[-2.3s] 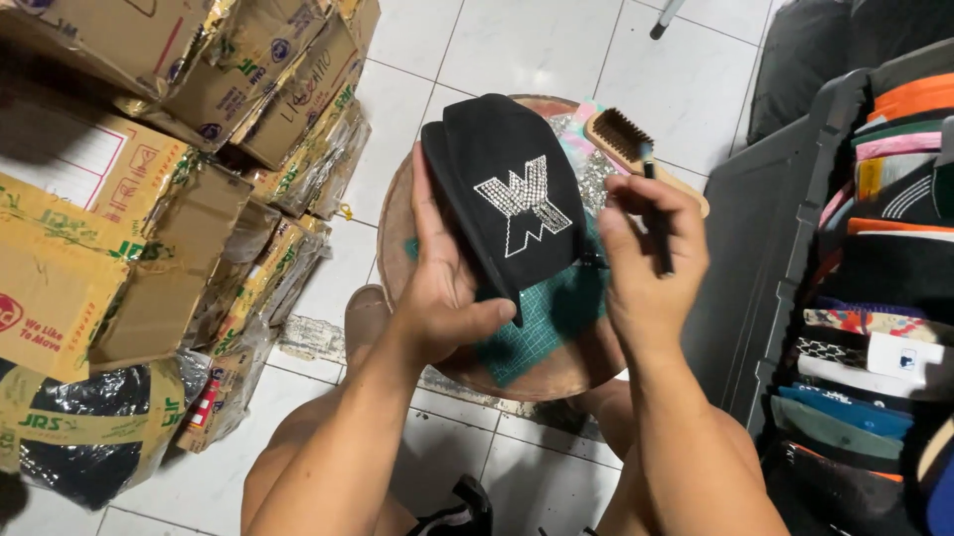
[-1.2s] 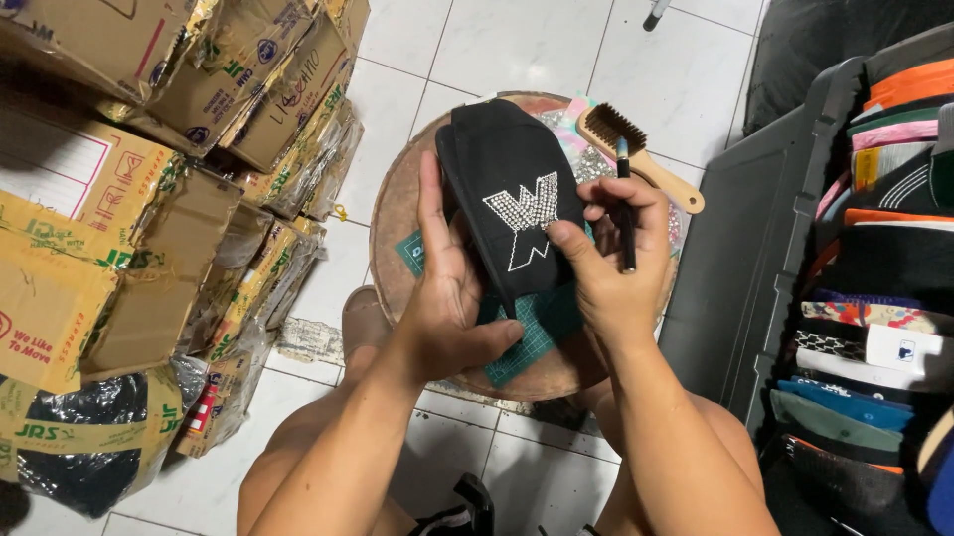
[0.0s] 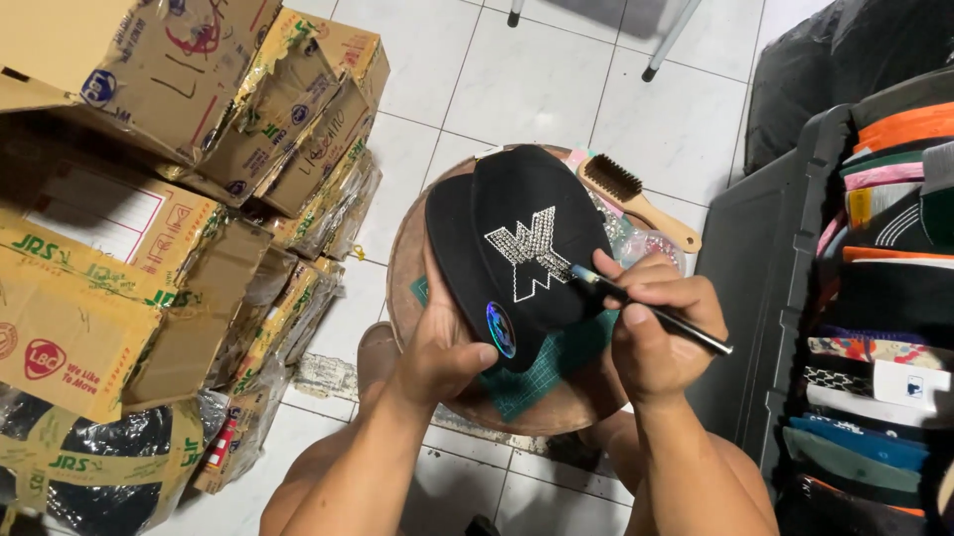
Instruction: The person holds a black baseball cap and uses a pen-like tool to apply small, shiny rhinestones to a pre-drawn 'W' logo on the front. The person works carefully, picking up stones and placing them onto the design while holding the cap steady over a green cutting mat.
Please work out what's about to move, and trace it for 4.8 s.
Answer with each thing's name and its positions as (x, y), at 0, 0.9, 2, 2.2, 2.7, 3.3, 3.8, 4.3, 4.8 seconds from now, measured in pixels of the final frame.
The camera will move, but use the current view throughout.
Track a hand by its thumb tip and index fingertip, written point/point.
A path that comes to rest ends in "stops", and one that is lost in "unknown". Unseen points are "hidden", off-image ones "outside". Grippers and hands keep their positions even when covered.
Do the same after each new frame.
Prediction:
black rhinestone picker pen: (650, 308) (625, 300) (616, 307) (618, 307) (633, 300) (622, 250) (626, 244) (635, 243) (664, 239)
left hand: (507, 369)/(442, 218) (529, 373)/(438, 210) (534, 368)/(436, 209) (533, 369)/(438, 209) (530, 367)/(437, 206) (529, 371)/(442, 211) (541, 371)/(448, 206) (526, 366)/(441, 210) (519, 360)/(438, 210)
right hand: (626, 309)/(631, 295) (609, 295)/(611, 287) (597, 300)/(599, 294) (598, 299)/(599, 294) (613, 293)/(616, 290) (560, 260)/(604, 237) (553, 264)/(615, 229) (581, 262)/(627, 230) (652, 243)/(664, 217)

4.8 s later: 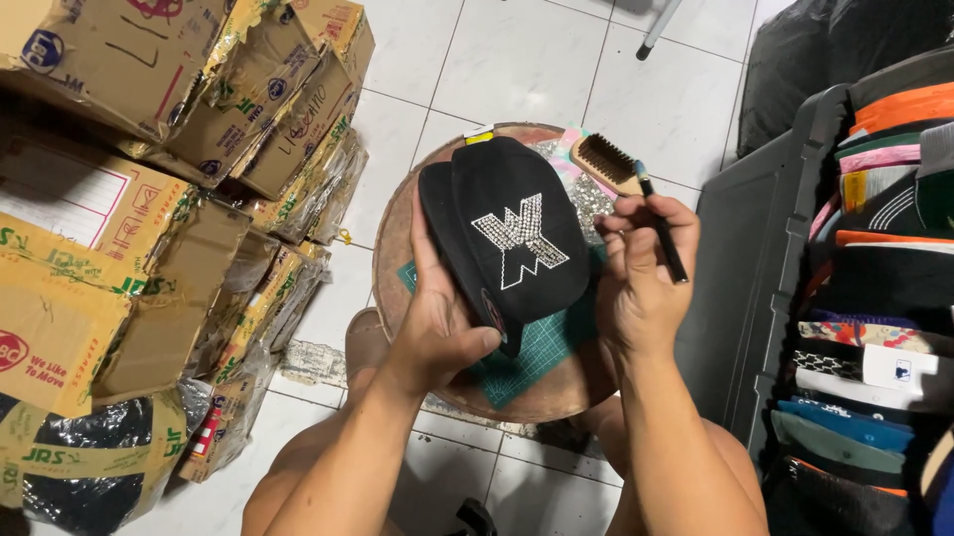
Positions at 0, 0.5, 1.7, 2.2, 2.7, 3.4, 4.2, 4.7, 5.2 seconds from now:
black baseball cap with rhinestone logo: (502, 235) (449, 181) (431, 177) (426, 191) (410, 193) (434, 196) (417, 196) (426, 219) (427, 219)
black rhinestone picker pen: (660, 223) (743, 240) (735, 336) (701, 292) (685, 269) (692, 267) (690, 269) (669, 266) (633, 278)
left hand: (510, 351)/(425, 193) (455, 285)/(410, 189) (481, 259)/(458, 214) (501, 268)/(471, 219) (490, 270)/(452, 218) (468, 267)/(439, 226) (417, 258)/(412, 247) (453, 266)/(442, 259) (441, 277)/(468, 285)
right hand: (648, 228)/(660, 201) (720, 213)/(739, 218) (726, 320)/(716, 322) (688, 298)/(692, 281) (668, 282)/(676, 260) (673, 283)/(680, 261) (674, 283)/(681, 263) (652, 277)/(660, 257) (629, 269)/(622, 264)

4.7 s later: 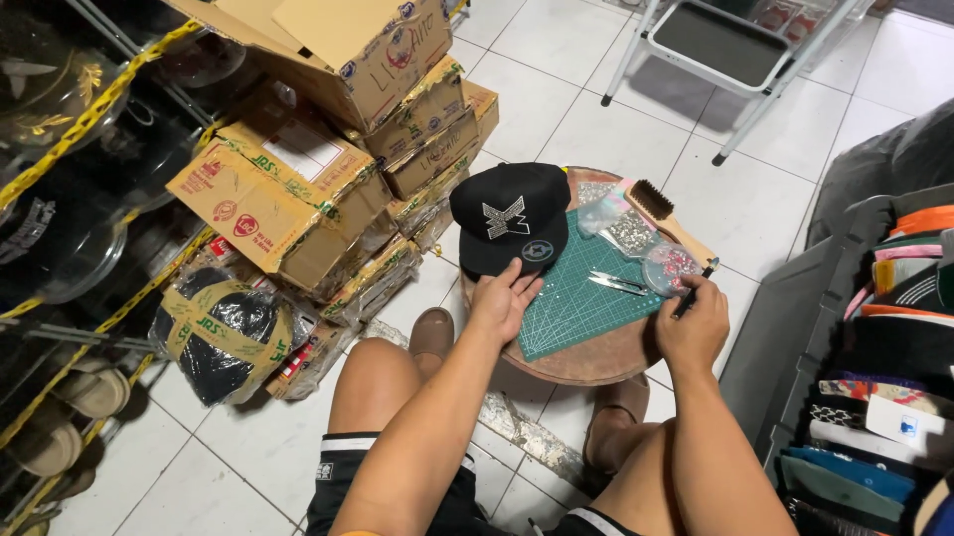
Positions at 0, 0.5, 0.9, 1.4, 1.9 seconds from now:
black rhinestone picker pen: (693, 292) (659, 292) (628, 288) (603, 260) hidden
left hand: (520, 258)/(513, 254) (508, 270)/(527, 286) (499, 282)/(505, 302) (445, 246)/(445, 250) (456, 244)/(452, 239)
right hand: (678, 301)/(685, 282) (658, 286)/(651, 278) (617, 272)/(622, 266) (601, 266)/(613, 263) (576, 230)/(594, 228)

